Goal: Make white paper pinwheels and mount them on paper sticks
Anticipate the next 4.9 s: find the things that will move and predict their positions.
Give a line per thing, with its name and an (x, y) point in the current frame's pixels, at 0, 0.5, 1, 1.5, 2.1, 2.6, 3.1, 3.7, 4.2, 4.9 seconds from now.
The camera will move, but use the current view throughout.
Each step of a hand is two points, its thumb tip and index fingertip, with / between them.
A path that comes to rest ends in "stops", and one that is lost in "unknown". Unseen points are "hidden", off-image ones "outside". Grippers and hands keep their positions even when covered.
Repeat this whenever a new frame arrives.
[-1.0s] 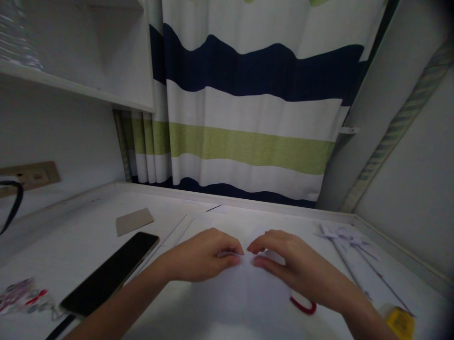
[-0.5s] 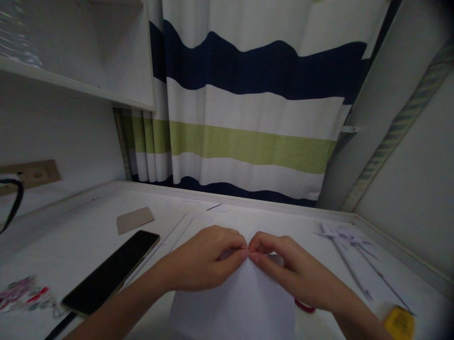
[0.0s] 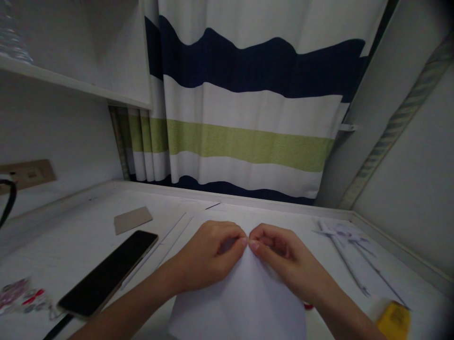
white paper square with diagonal creases: (211, 307) (195, 310) outside (196, 324) (196, 324) (190, 325) (181, 332) (213, 276) (228, 265) (234, 285)
plain white paper square: (275, 307) (268, 311) (224, 322) (221, 325) (222, 326) (233, 311) (227, 260) stops
red-handled scissors: (308, 306) (308, 306) (308, 306) (308, 306) (308, 306) (308, 306) (274, 266) (283, 256) (267, 255) (257, 272)
left hand: (246, 242)/(246, 257) (236, 244)/(230, 261) (201, 305)/(210, 278) (198, 330)/(204, 289) (197, 333)/(203, 291) (185, 338)/(193, 293) outside/(189, 285) (209, 265)/(209, 270) (220, 269)/(227, 260) (222, 284)/(234, 277)
right hand: (251, 243)/(250, 252) (244, 250)/(241, 249) outside/(212, 301) outside/(213, 294) outside/(214, 293) (231, 331)/(222, 284) (271, 263)/(269, 259) (287, 265)/(286, 262) (268, 261)/(267, 248) (260, 264)/(253, 262)

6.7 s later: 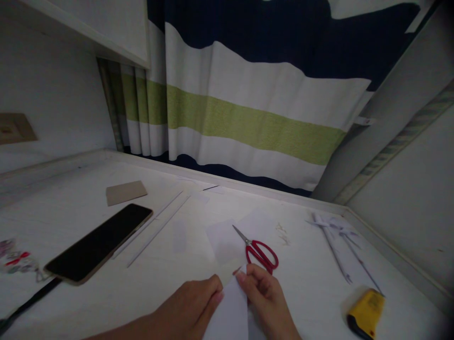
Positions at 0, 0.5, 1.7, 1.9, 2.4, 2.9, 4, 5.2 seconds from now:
white paper square with diagonal creases: (229, 312) (232, 320) (222, 302) (223, 303) (229, 295) (229, 292) (222, 330) (228, 331)
left hand: (224, 293)/(219, 310) (226, 296)/(224, 310) (228, 275)/(222, 300) (230, 288)/(231, 297) (230, 295)/(237, 296) (232, 295)/(240, 297) (220, 324)/outside (230, 320)/outside
right hand: (239, 273)/(240, 286) (246, 267)/(246, 291) (247, 294)/(233, 287) (242, 295)/(229, 285) (234, 308)/(231, 276) (227, 292)/(223, 289) (229, 339)/(226, 318) (224, 310)/(232, 313)

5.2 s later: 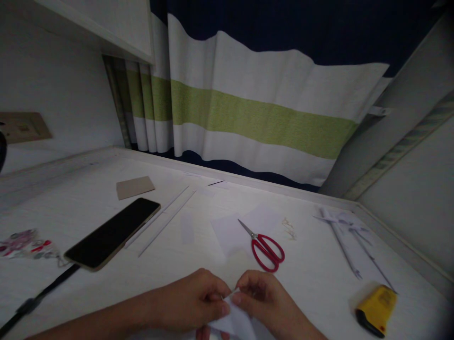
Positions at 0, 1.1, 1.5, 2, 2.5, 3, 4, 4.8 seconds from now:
white paper square with diagonal creases: (235, 318) (237, 319) (236, 310) (233, 291) (231, 278) (225, 253) (219, 275) (218, 274)
red-handled scissors: (260, 245) (260, 245) (260, 245) (260, 245) (260, 245) (260, 245) (260, 254) (255, 286)
left hand: (237, 308)/(228, 332) (238, 313)/outside (238, 298)/(221, 334) (237, 280)/(228, 311) (232, 267)/(226, 293) (222, 243)/(217, 262) (227, 259)/(221, 276) (223, 254)/(219, 272)
right hand: (231, 299)/(239, 302) (235, 295)/(245, 300) (236, 286)/(251, 306) (237, 277)/(243, 320) (237, 276)/(245, 317) (255, 254)/(258, 277) (260, 271)/(250, 251) (250, 290)/(240, 303)

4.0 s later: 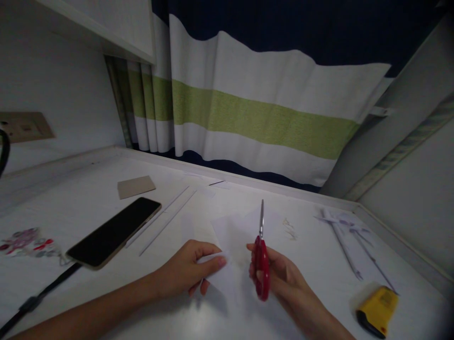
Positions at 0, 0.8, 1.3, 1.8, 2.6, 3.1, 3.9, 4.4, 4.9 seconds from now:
white paper square with diagonal creases: (220, 274) (218, 273) (218, 273) (222, 269) (224, 265) (225, 273) (233, 273) (240, 286) (230, 264)
red-handled scissors: (261, 253) (255, 285) (254, 285) (261, 258) (254, 258) stops
left hand: (228, 258)/(222, 275) (224, 253)/(220, 271) (223, 254)/(220, 271) (222, 251)/(223, 264) (224, 254)/(225, 252) (224, 254)/(228, 262) (231, 278)/(228, 265) (232, 295)/(235, 266) (225, 257)/(232, 260)
right hand: (261, 270)/(251, 250) (251, 289)/(241, 302) (251, 289)/(248, 307) (257, 260)/(253, 259) (256, 263)/(253, 256) (244, 291)/(236, 274) (246, 272)/(254, 288) (248, 296)/(259, 311) (253, 277)/(258, 297)

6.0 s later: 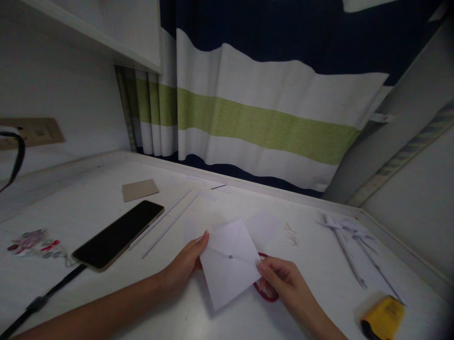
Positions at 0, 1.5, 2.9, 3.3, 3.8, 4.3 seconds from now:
white paper square with diagonal creases: (231, 260) (220, 238) (211, 222) stops
red-handled scissors: (264, 276) (260, 267) (256, 290) stops
left hand: (212, 232)/(226, 245) (220, 242)/(216, 251) (207, 225)/(202, 240) stops
right hand: (258, 263)/(263, 286) (265, 274)/(266, 266) (253, 294)/(245, 306) (254, 290)/(244, 303) (256, 295)/(249, 310) (256, 296)/(250, 312)

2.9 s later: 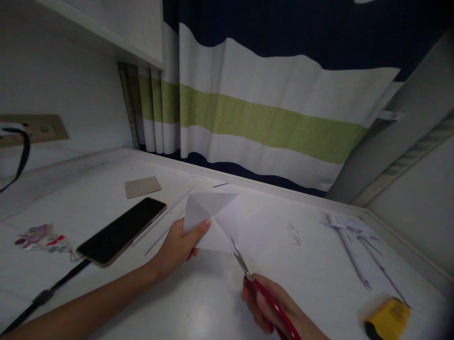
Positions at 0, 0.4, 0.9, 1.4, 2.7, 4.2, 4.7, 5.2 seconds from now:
white paper square with diagonal creases: (214, 220) (214, 222) (215, 222) (214, 222) (214, 222) (216, 226) (219, 231) (219, 232)
left hand: (210, 223)/(204, 237) (211, 224)/(205, 238) (211, 225)/(204, 239) (212, 225)/(205, 239) (211, 224)/(205, 235) (215, 228)/(208, 240) (217, 233)/(210, 245) (218, 235)/(211, 248)

